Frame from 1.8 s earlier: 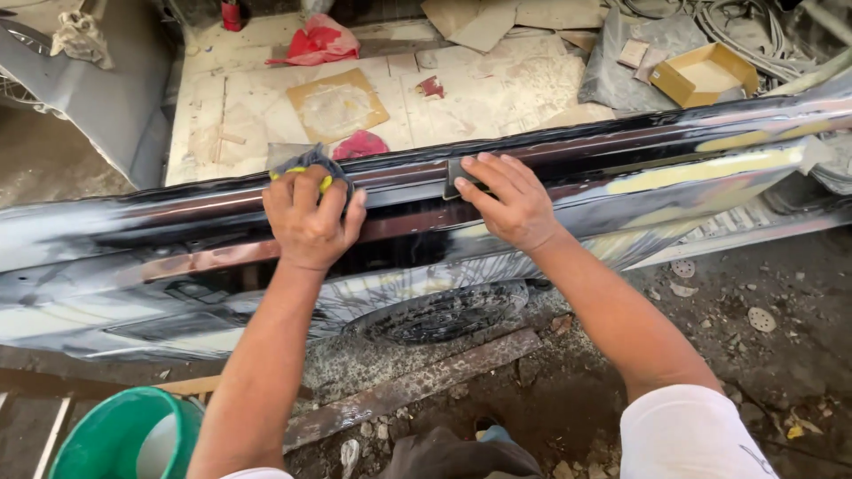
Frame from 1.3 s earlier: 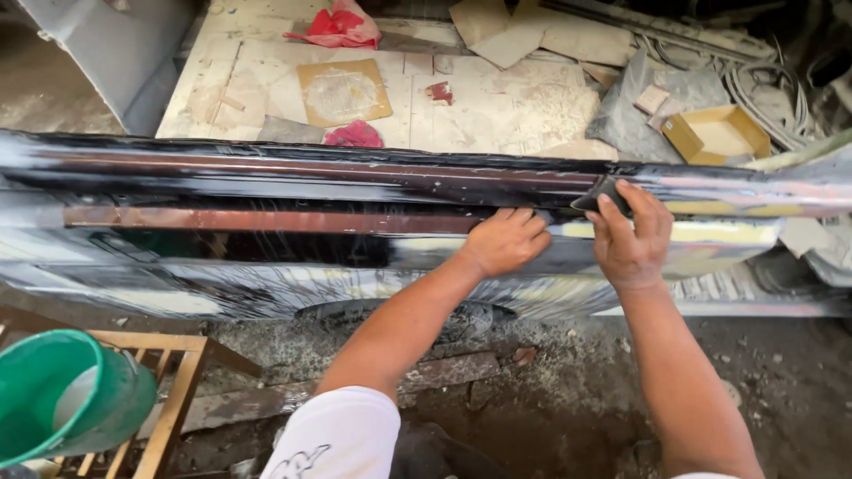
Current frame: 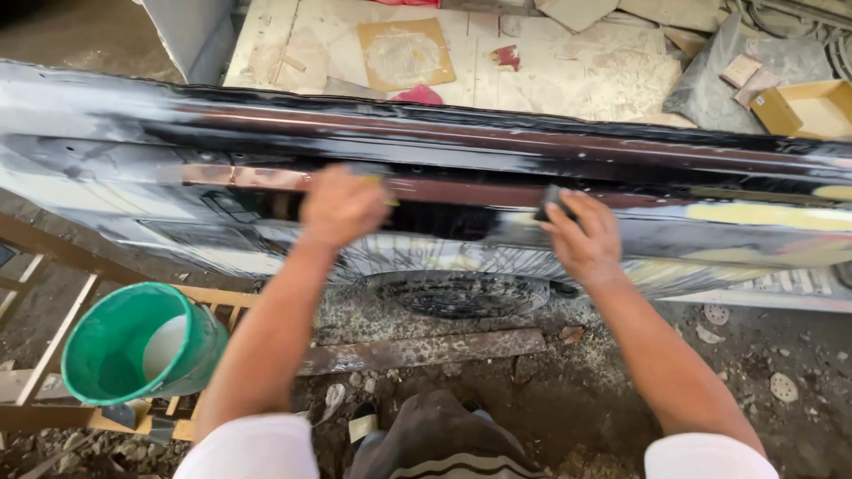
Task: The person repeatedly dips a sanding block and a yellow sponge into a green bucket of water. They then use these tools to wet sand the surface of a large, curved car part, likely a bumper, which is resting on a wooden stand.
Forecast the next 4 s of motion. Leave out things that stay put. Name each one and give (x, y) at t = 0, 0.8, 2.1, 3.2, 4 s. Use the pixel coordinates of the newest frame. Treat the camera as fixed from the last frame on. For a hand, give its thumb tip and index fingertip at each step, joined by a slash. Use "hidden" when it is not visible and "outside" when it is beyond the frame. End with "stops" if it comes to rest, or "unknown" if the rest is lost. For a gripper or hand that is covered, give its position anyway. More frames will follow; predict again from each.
yellow and gray sponge cloth: (369, 181) (280, 177) (280, 177) (364, 194) (471, 205)
black sanding block: (552, 205) (484, 202) (576, 209) (515, 220) (758, 239)
left hand: (384, 200)/(376, 200) (306, 181)/(294, 176) (304, 183)/(297, 180) (385, 203)/(377, 197) (489, 217)/(485, 213)
right hand: (543, 226)/(548, 209) (488, 214)/(474, 203) (558, 217)/(559, 219) (521, 234)/(509, 224) (738, 258)/(749, 244)

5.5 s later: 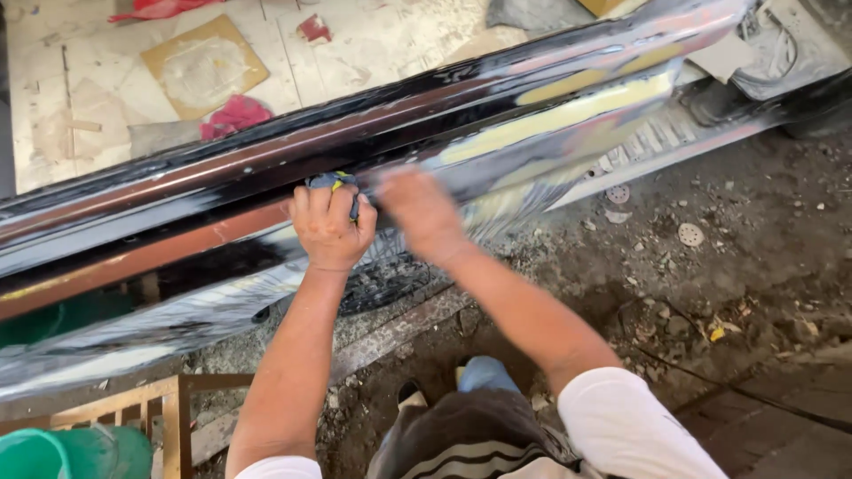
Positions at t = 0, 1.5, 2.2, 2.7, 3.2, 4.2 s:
yellow and gray sponge cloth: (333, 186) (400, 175) (322, 206) (290, 212) (325, 225) (320, 301)
black sanding block: (378, 182) (524, 147) (373, 189) (595, 115) (427, 180) (319, 302)
left hand: (361, 200)/(353, 198) (447, 175)/(441, 174) (362, 201)/(356, 203) (330, 206)/(323, 208) (356, 224)/(353, 227) (307, 332)/(282, 305)
right hand: (401, 206)/(384, 193) (529, 160)/(522, 148) (402, 210)/(384, 200) (585, 135)/(591, 118) (445, 186)/(425, 180) (340, 315)/(324, 291)

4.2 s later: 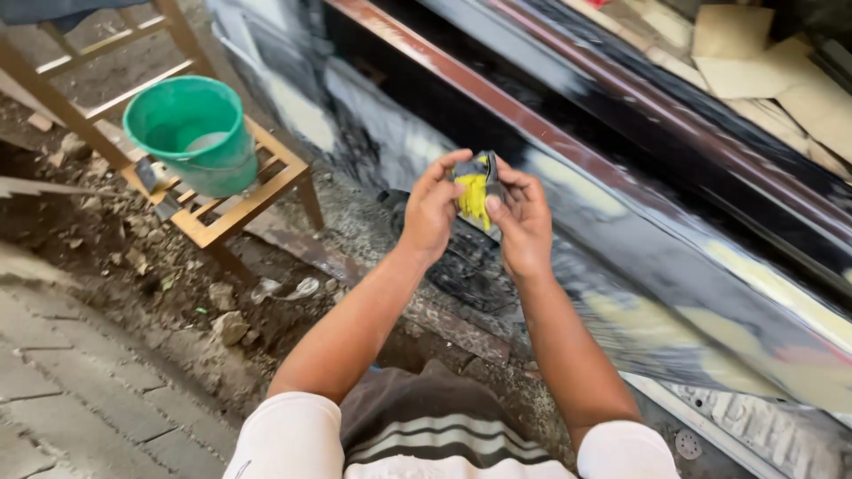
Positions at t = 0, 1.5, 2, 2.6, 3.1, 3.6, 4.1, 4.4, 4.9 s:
yellow and gray sponge cloth: (473, 189) (169, 140) (169, 140) (169, 140) (169, 140) (190, 144) (208, 148) (199, 148) (181, 147)
black sanding block: (491, 177) (188, 132) (181, 149) (196, 132) (189, 134) (178, 145) (182, 153) (177, 154) (197, 176)
left hand: (458, 186)/(468, 154) (152, 165)/(154, 164) (177, 157)/(183, 159) (198, 130)/(191, 136) (193, 133)/(190, 141) (181, 144)/(184, 152) (184, 152)/(186, 160) (180, 153)/(181, 159) (198, 171)/(203, 181)
right hand: (490, 200)/(502, 175) (184, 138)/(196, 130) (176, 150)/(178, 140) (205, 137)/(208, 127) (202, 143)/(198, 128) (240, 178)/(233, 158) (212, 161)/(218, 145) (237, 185)/(237, 176) (202, 155)/(207, 154)

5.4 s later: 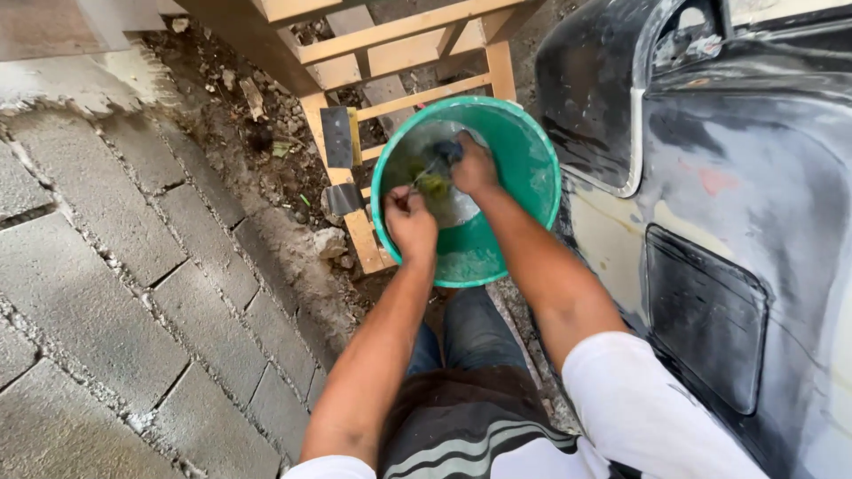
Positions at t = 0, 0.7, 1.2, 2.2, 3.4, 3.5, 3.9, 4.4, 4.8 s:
yellow and gray sponge cloth: (441, 166) hidden hidden (424, 144) (403, 122) (414, 130) (465, 170) (438, 156) (436, 145)
black sanding block: (414, 186) (419, 178) (456, 159) (451, 158) (465, 133) (467, 133) (492, 143) (473, 146) (484, 156)
left hand: (414, 192)/(409, 189) (438, 181)/(414, 168) (421, 169)/(410, 164) (441, 160)/(437, 168) (411, 123)/(403, 107) (429, 142)/(427, 126) (463, 183)/(456, 168) (433, 141)/(428, 125) (445, 147)/(417, 129)
right hand: (452, 160)/(456, 138) (420, 149)/(426, 136) (455, 150)/(461, 135) (468, 169)/(469, 148) (457, 149)/(470, 124) (462, 146)/(475, 122) (486, 141)/(491, 128) (479, 148)/(467, 134) (485, 157)/(486, 148)

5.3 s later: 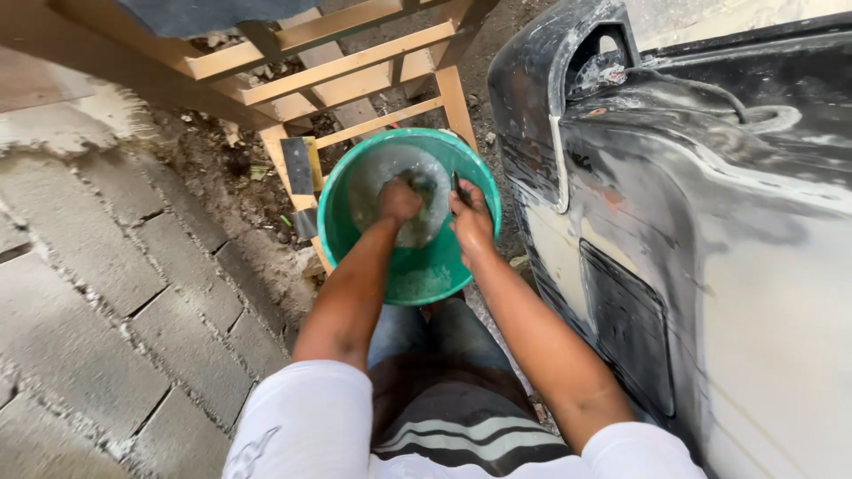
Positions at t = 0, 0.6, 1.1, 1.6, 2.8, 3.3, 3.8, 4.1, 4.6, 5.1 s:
yellow and gray sponge cloth: (417, 184) (397, 273) (374, 229) (375, 203) outside outside outside outside outside outside
black sanding block: (458, 188) (408, 258) (402, 240) hidden hidden outside outside outside outside outside
left hand: (414, 193)/(414, 180) (374, 249)/(380, 213) (373, 208)/(370, 216) (406, 205)/(390, 195) outside outside outside outside outside outside
right hand: (450, 195)/(455, 183) (409, 280)/(407, 246) (402, 245)/(400, 220) (422, 212)/(398, 199) outside outside outside outside outside outside

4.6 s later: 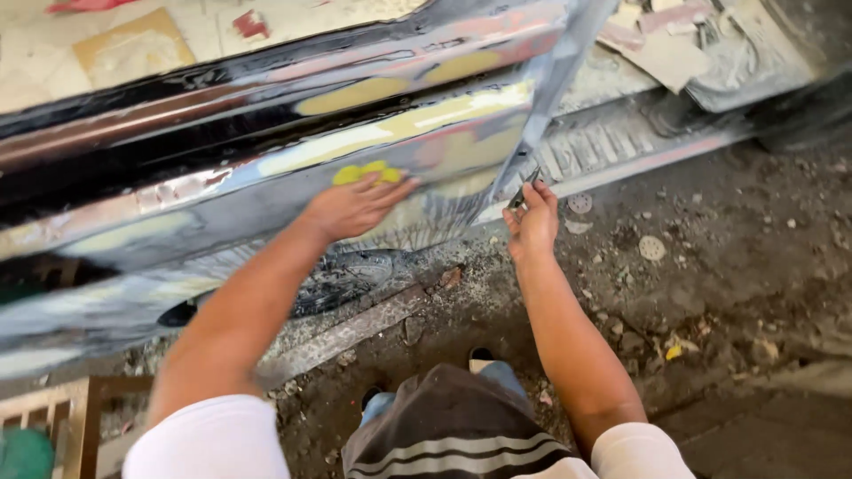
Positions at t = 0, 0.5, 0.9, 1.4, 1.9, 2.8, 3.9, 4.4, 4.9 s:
yellow and gray sponge cloth: (370, 176) (403, 194) (245, 194) (230, 179) (180, 190) (120, 206) (428, 141) (478, 152) (421, 142)
black sanding block: (524, 192) (520, 186) (467, 140) (507, 131) (397, 160) (364, 187) (536, 120) (521, 172) (601, 56)
left hand: (385, 208)/(411, 183) (398, 226)/(415, 208) (276, 218)/(288, 197) (267, 195)/(254, 170) (220, 205)/(200, 186) (160, 209)/(132, 191) (453, 161)/(465, 142) (489, 182)/(506, 162) (430, 173)/(453, 151)
right hand: (529, 186)/(536, 182) (509, 186)/(520, 178) (464, 163)/(473, 140) (507, 153)/(500, 142) (421, 172)/(393, 166) (389, 190)/(368, 193) (528, 139)/(542, 115) (520, 170)/(522, 168) (583, 69)/(613, 32)

